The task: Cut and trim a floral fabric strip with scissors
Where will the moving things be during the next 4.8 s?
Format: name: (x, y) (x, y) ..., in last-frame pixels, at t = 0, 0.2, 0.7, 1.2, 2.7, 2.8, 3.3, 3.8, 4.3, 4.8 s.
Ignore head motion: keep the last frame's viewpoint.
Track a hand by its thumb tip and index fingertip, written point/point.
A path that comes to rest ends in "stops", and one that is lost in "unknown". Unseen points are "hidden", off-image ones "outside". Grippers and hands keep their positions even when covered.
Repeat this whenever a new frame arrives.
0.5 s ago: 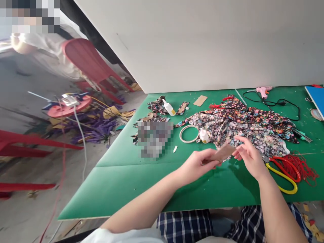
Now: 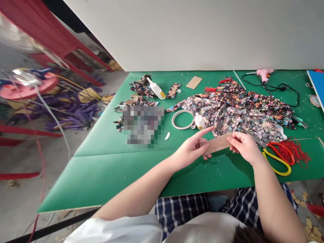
brown cardboard strip: (218, 144) (219, 143) (216, 147) (223, 144) (253, 126) (257, 122) (249, 127) (259, 124) (266, 122) (271, 121)
floral fabric: (238, 113) (238, 113) (238, 113) (238, 113) (238, 113) (238, 113) (236, 116) (233, 116) (233, 116) (238, 120)
small white glue bottle: (199, 122) (199, 122) (199, 122) (199, 122) (184, 88) stops
left hand: (211, 146)/(214, 128) (211, 150)/(214, 127) (217, 154)/(216, 129) (215, 153)/(217, 130) (194, 92)/(186, 73) (215, 121)/(218, 109) (221, 150)/(221, 127) (224, 180)/(233, 150) (252, 166)/(257, 141) (272, 185)/(275, 155)
right hand: (226, 138)/(232, 147) (229, 136)/(232, 146) (216, 145)/(215, 148) (225, 140)/(226, 137) (262, 125)/(262, 128) (265, 123)/(263, 126) (256, 127)/(257, 131) (266, 124)/(269, 129) (273, 121)/(273, 125) (277, 120)/(279, 122)

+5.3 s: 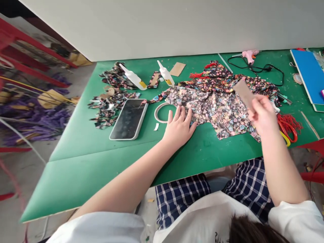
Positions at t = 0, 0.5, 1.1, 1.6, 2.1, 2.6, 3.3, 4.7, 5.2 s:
brown cardboard strip: (245, 95) (221, 118) (234, 126) (213, 111) (219, 111) (218, 112) (226, 110) (222, 110) (222, 110)
left hand: (196, 122)/(190, 109) (178, 113)/(178, 104) (194, 125)/(198, 117) (237, 154)/(236, 141) (176, 103)/(179, 100) (158, 83)/(164, 79) (163, 92)/(169, 88) (152, 75)/(156, 72) unknown
right hand: (253, 99)/(255, 100) (223, 122)/(224, 122) (238, 130)/(240, 128) (217, 115)/(220, 114) (221, 116)/(222, 115) (220, 117)/(221, 117) (232, 114)/(230, 114) (226, 117)/(224, 115) (226, 117)/(225, 116)

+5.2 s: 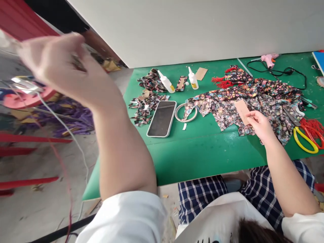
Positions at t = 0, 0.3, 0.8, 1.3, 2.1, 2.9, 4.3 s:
brown cardboard strip: (243, 112) (244, 113) (243, 113) (243, 113) (253, 111) (227, 121) (238, 129)
floral fabric: (249, 107) (249, 107) (249, 107) (247, 107) (247, 109) (242, 109) (244, 108)
right hand: (247, 119)/(245, 117) (247, 118)/(246, 117) (246, 118)/(245, 117) (247, 118)/(245, 117) (256, 122)/(254, 119) (228, 132)/(228, 124) (243, 134)/(243, 126)

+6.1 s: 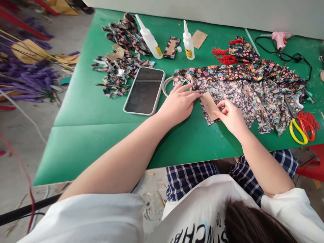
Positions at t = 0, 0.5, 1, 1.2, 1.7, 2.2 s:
left hand: (192, 100)/(202, 96) (191, 100)/(203, 96) (192, 100)/(202, 97) (191, 100)/(202, 97) (201, 102)/(203, 99) (214, 114)/(209, 110)
right hand: (214, 112)/(218, 110) (215, 113)/(218, 111) (214, 114)/(218, 111) (214, 114)/(218, 111) (214, 115)/(217, 111) (229, 103)/(231, 106)

